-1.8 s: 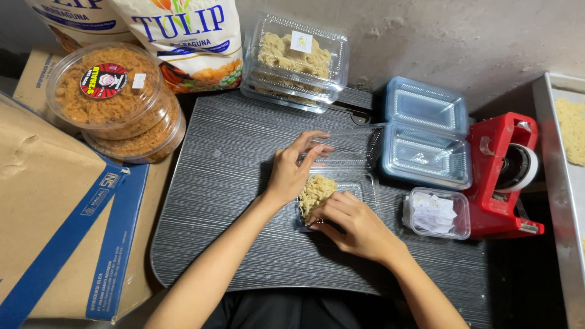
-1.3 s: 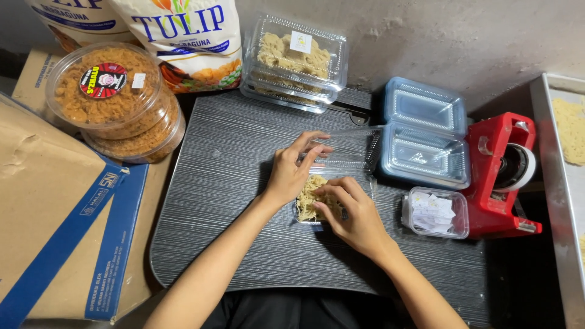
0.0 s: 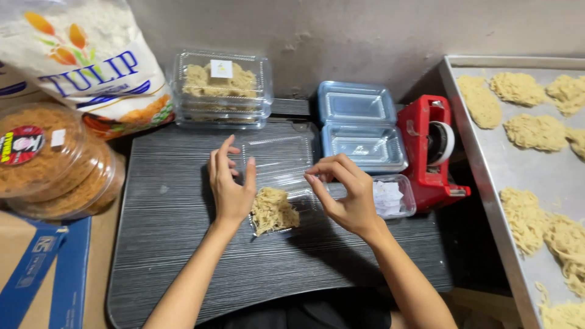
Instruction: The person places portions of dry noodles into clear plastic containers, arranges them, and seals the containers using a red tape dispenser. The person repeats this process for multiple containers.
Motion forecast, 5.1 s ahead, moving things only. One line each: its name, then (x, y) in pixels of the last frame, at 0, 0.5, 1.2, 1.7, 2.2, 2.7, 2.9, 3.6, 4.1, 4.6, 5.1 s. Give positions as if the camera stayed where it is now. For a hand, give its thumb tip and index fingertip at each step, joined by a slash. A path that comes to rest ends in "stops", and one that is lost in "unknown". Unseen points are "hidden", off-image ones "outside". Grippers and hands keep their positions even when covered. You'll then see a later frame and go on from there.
dry noodle portion: hidden outside outside outside outside (452, 153) (342, 146) (287, 175) (298, 192) stops
left hand: (251, 161)/(235, 141) (294, 147)/(283, 132) (574, 198)/(551, 197) (567, 209)/(542, 213) (560, 201)/(546, 206) (467, 180)/(436, 136) (344, 163)/(323, 137) (295, 192)/(265, 171) (304, 206)/(295, 181) stops

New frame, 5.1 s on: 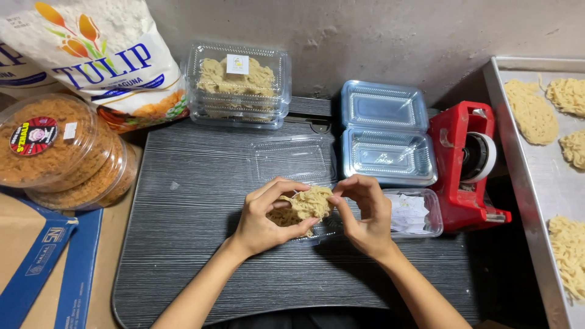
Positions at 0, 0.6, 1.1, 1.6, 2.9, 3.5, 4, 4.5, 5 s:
dry noodle portion: (312, 202) (308, 198) (307, 195) stops
left hand: (315, 220)/(309, 189) (310, 218)/(303, 185) (308, 214)/(297, 183) (304, 206)/(299, 184) (310, 206)/(315, 198) (308, 205)/(313, 198) (307, 204)/(313, 202) (306, 204)/(309, 201) (303, 199)/(297, 198)
right hand: (332, 196)/(343, 183) (334, 195)/(339, 187) (318, 208)/(330, 189) (323, 201)/(323, 198) (321, 200)/(320, 200) (318, 207)/(319, 201) (316, 205)/(320, 202) (318, 201)/(316, 197) (327, 196)/(328, 188)

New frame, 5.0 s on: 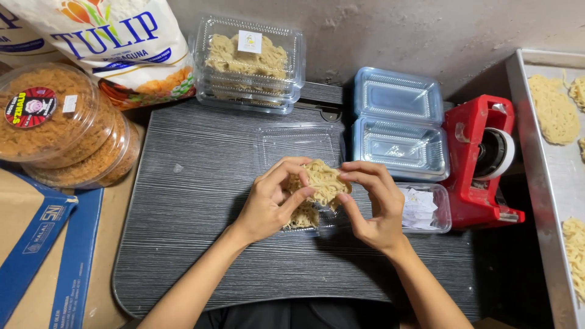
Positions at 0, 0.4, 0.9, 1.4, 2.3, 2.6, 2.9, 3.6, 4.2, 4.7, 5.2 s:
dry noodle portion: (321, 183) (321, 184) (322, 188) (318, 188) (328, 189) (328, 187) (331, 198) (327, 197) (331, 200) (330, 198) (319, 192)
left hand: (314, 189)/(308, 187) (314, 189)/(313, 180) (318, 192)/(319, 185) (304, 179)/(305, 181) (315, 193)/(319, 186) (324, 203)/(313, 189) (323, 200)/(317, 185) (315, 199)/(310, 186) (310, 197)/(308, 183) (278, 162)/(275, 157) (247, 133)/(256, 128)
right hand: (340, 187)/(341, 178) (340, 183)/(339, 183) (345, 185)/(342, 187) (329, 198)/(335, 185) (324, 205)/(328, 175) (330, 200)/(337, 158) (333, 200)/(333, 176) (329, 203)/(337, 189) (347, 218)/(340, 191) (338, 221)/(330, 192) (322, 204)/(344, 187)

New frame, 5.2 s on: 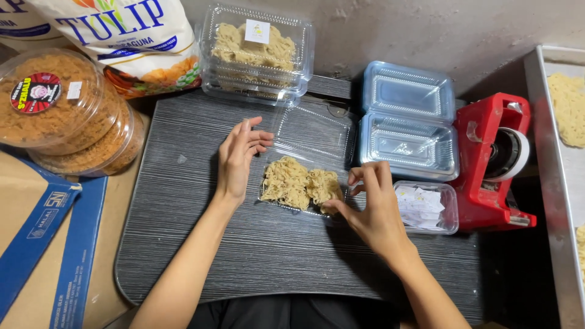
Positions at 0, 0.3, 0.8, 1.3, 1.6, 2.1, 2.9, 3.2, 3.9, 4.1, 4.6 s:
clear plastic clamshell container: (309, 163) (306, 159) (289, 153) (295, 192) (293, 196) (293, 196) (310, 173) stops
dry noodle portion: (324, 187) (320, 186) (330, 170) stops
left hand: (252, 126)/(262, 121) (267, 145)/(264, 132) (250, 124)/(244, 115) (212, 131)/(279, 174) (256, 148)/(283, 192) (266, 161)/(285, 179) (309, 195)/(308, 172) (309, 189)/(306, 173) (307, 176)/(304, 173) (318, 182)/(314, 184) (530, 215)/(517, 212)
right hand: (327, 200)/(350, 184) (323, 201)/(335, 187) (324, 179)/(328, 176) (375, 182)/(358, 171) (373, 201)/(341, 184) (283, 228)/(285, 201) (294, 201)/(305, 172) (309, 208)/(313, 193) outside outside (524, 233)/(547, 222)

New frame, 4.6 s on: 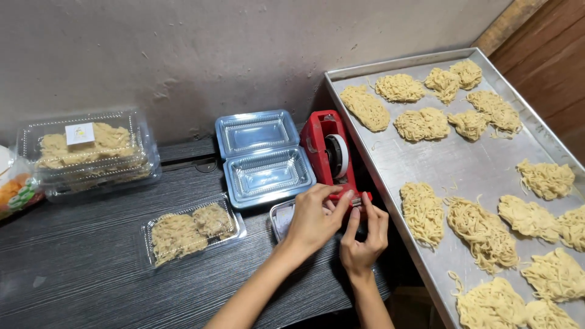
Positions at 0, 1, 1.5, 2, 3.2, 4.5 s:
left hand: (350, 195)/(348, 196) (358, 192)/(358, 193) (357, 191)/(359, 193) (357, 191)/(360, 195) (360, 194)/(358, 199) (362, 195)/(360, 193)
right hand: (357, 209)/(365, 195) (361, 205)/(363, 196) (363, 203)/(361, 205) (364, 211)/(360, 214) (359, 210)/(356, 210) (365, 201)/(365, 204)

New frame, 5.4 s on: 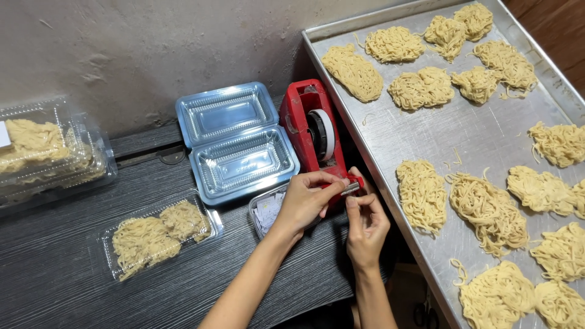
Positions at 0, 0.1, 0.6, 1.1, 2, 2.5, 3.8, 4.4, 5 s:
clear plastic clamshell container: (161, 236) (161, 236) (161, 236) (161, 236) (161, 236) (161, 236) (130, 238) stops
piece of clear tape: hidden (353, 196) (351, 196) (350, 197) (349, 194) (356, 196) (205, 241) (203, 240) (195, 242)
left hand: (350, 183)/(348, 181) (349, 184)/(348, 180) (348, 182)/(346, 179) (346, 178)/(345, 177) (348, 183)/(347, 179) (337, 189)/(322, 179) (175, 238)/(172, 207) stops
right hand: (350, 188)/(350, 195) (351, 186)/(350, 194) (352, 191)/(351, 201) (351, 190)/(351, 201) (349, 189)/(351, 197) (356, 197)/(355, 200) (210, 238)/(209, 245) (205, 238)/(206, 246) (193, 240)/(202, 249)

